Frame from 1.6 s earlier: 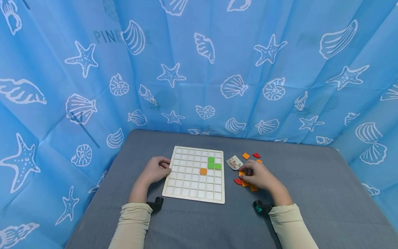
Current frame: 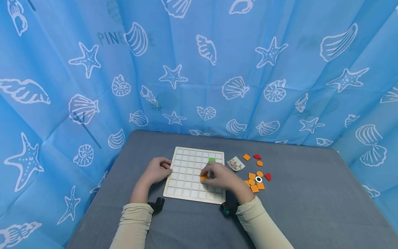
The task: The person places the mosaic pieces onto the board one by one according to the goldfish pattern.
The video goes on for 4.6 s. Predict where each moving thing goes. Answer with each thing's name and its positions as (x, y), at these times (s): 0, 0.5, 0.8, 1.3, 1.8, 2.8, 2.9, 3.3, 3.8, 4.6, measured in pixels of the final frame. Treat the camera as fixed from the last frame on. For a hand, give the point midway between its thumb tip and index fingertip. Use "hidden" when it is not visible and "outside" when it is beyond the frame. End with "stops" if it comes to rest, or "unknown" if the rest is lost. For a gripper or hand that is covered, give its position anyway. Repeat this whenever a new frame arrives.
orange square tile: (261, 186) (261, 186) (261, 186) hidden hidden (261, 186) (261, 186) (261, 187) (256, 184) (208, 182)
right hand: (205, 179) (206, 180) (206, 179) (230, 173) (254, 179) (263, 188) (263, 189) (263, 189) (259, 186) (211, 184)

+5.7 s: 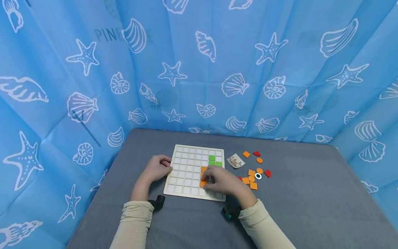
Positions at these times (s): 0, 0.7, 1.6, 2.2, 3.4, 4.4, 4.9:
red quarter-circle tile: (267, 174) (267, 174) (267, 174) (266, 178) (226, 178) (210, 185) (210, 185)
right hand: (206, 185) (236, 177) (273, 176) (270, 180) (230, 179) (214, 186) (215, 185)

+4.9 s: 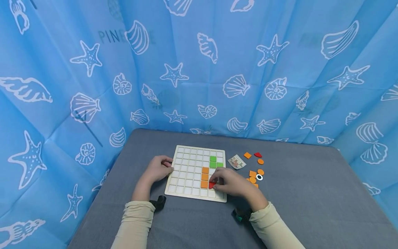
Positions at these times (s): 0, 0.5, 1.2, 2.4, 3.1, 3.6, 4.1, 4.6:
orange square tile: (255, 187) (255, 187) (255, 187) (254, 186) (244, 178) (219, 170) (202, 169) (198, 169)
right hand: (216, 185) (229, 178) (258, 180) (258, 188) (248, 180) (222, 172) (204, 170) (200, 170)

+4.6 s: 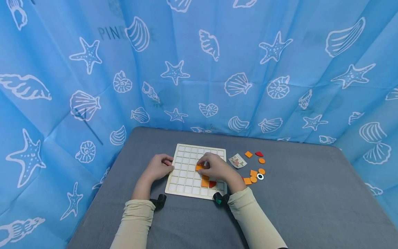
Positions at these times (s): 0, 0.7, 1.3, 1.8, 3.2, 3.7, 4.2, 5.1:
orange square tile: (248, 181) (248, 181) (248, 181) hidden (247, 181) (247, 181) (247, 181) (220, 171)
right hand: (201, 169) (201, 169) (201, 168) (208, 164) (249, 182) (250, 182) (249, 182) (223, 173)

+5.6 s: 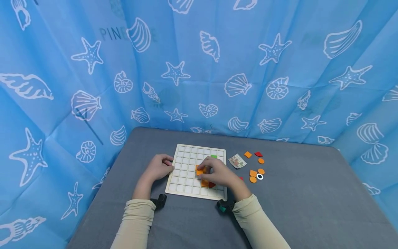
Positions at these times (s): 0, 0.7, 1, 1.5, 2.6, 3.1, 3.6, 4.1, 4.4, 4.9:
orange square tile: (253, 173) (253, 173) (253, 173) (253, 173) (253, 173) (252, 172) (252, 172) (251, 171) (250, 171) (235, 169)
right hand: (201, 174) (201, 177) (201, 176) (206, 172) (254, 171) (254, 172) (253, 172) (253, 172) (252, 171) (237, 169)

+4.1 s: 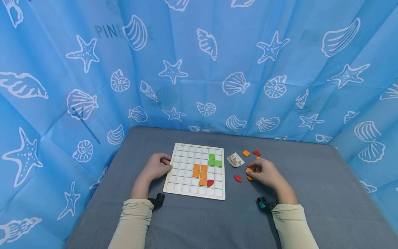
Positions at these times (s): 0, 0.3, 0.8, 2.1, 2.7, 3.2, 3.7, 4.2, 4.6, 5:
orange square tile: (249, 170) (248, 170) (233, 168) (195, 178) (194, 180) stops
right hand: (251, 171) (250, 170) (235, 168) (197, 180) (197, 181) (198, 180) (213, 166) (239, 159) (240, 170) (241, 177)

